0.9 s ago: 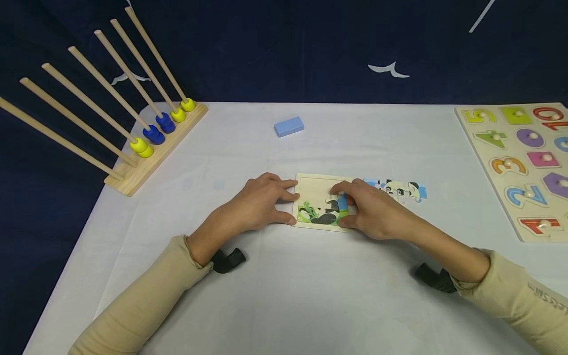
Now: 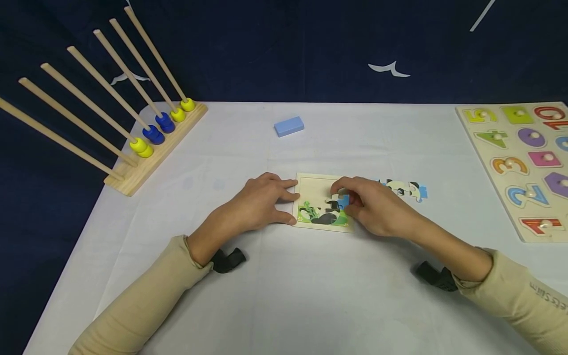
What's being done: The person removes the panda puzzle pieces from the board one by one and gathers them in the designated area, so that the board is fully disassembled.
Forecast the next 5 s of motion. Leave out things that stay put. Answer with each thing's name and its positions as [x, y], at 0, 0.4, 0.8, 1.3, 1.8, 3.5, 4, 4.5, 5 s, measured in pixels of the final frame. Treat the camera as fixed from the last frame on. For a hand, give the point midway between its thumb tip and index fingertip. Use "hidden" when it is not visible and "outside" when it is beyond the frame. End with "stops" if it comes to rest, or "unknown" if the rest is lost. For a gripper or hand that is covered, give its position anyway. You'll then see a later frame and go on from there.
blue sky puzzle piece with black panda arm: [338, 202] [337, 198] [352, 195] [394, 202] [426, 210] stops
right hand: [347, 203] [344, 200] [358, 199] [398, 204] [428, 211] [427, 211] [405, 214] [351, 216] [317, 214]

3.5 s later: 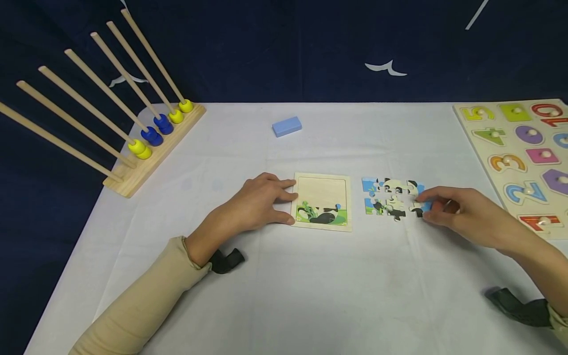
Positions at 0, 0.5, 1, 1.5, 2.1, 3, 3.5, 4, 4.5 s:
green corner puzzle piece with panda foot and bamboo: [304, 213] [304, 213] [304, 213] [304, 213] [305, 212] [305, 212] [306, 209] [323, 207] [353, 215]
right hand: [425, 210] [403, 213] [349, 215] [315, 214] [314, 213] [317, 209] [317, 204] [334, 201] [361, 209]

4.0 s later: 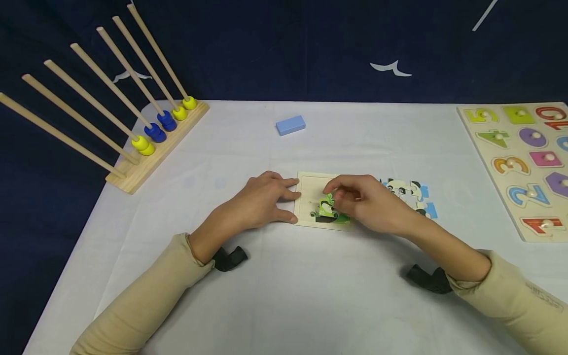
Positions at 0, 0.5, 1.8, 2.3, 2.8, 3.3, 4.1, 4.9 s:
green corner puzzle piece with panda foot and bamboo: [327, 206] [356, 215] [377, 227] stops
right hand: [338, 201] [365, 210] [387, 222] [385, 219] [377, 219] [361, 219] [335, 218] [338, 219]

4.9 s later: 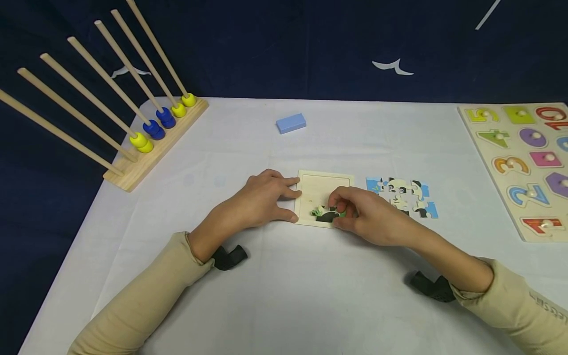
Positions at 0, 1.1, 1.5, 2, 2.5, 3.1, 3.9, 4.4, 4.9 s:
black panda belly puzzle piece with leaves: [326, 214] [325, 213] [326, 212] [333, 215] [359, 217] [394, 225] [403, 229] stops
right hand: [339, 218] [338, 211] [337, 210] [342, 212] [364, 213] [398, 222] [408, 230] [408, 234] [407, 216]

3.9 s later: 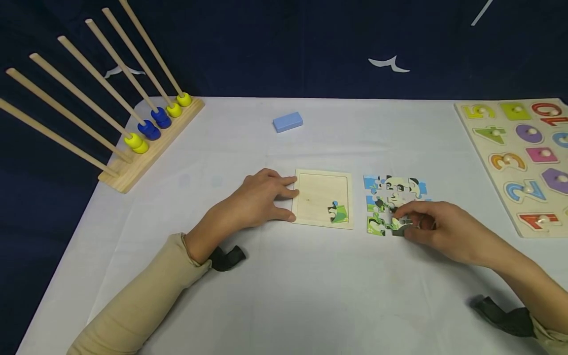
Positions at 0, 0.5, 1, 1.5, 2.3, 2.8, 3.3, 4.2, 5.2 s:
right hand: [406, 228] [406, 232] [405, 214] [398, 210] [394, 207] [357, 210] [343, 214] [342, 214] [336, 220]

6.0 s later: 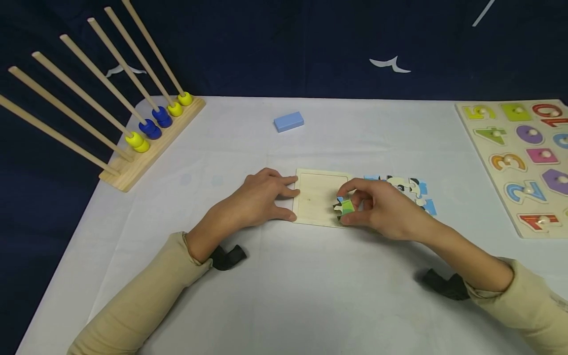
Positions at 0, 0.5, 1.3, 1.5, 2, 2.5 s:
green corner puzzle piece with blue tab: [344, 206] [373, 210] [420, 226] [427, 227] [431, 231] [431, 231]
right hand: [346, 213] [374, 216] [421, 229] [426, 231] [431, 234] [431, 235]

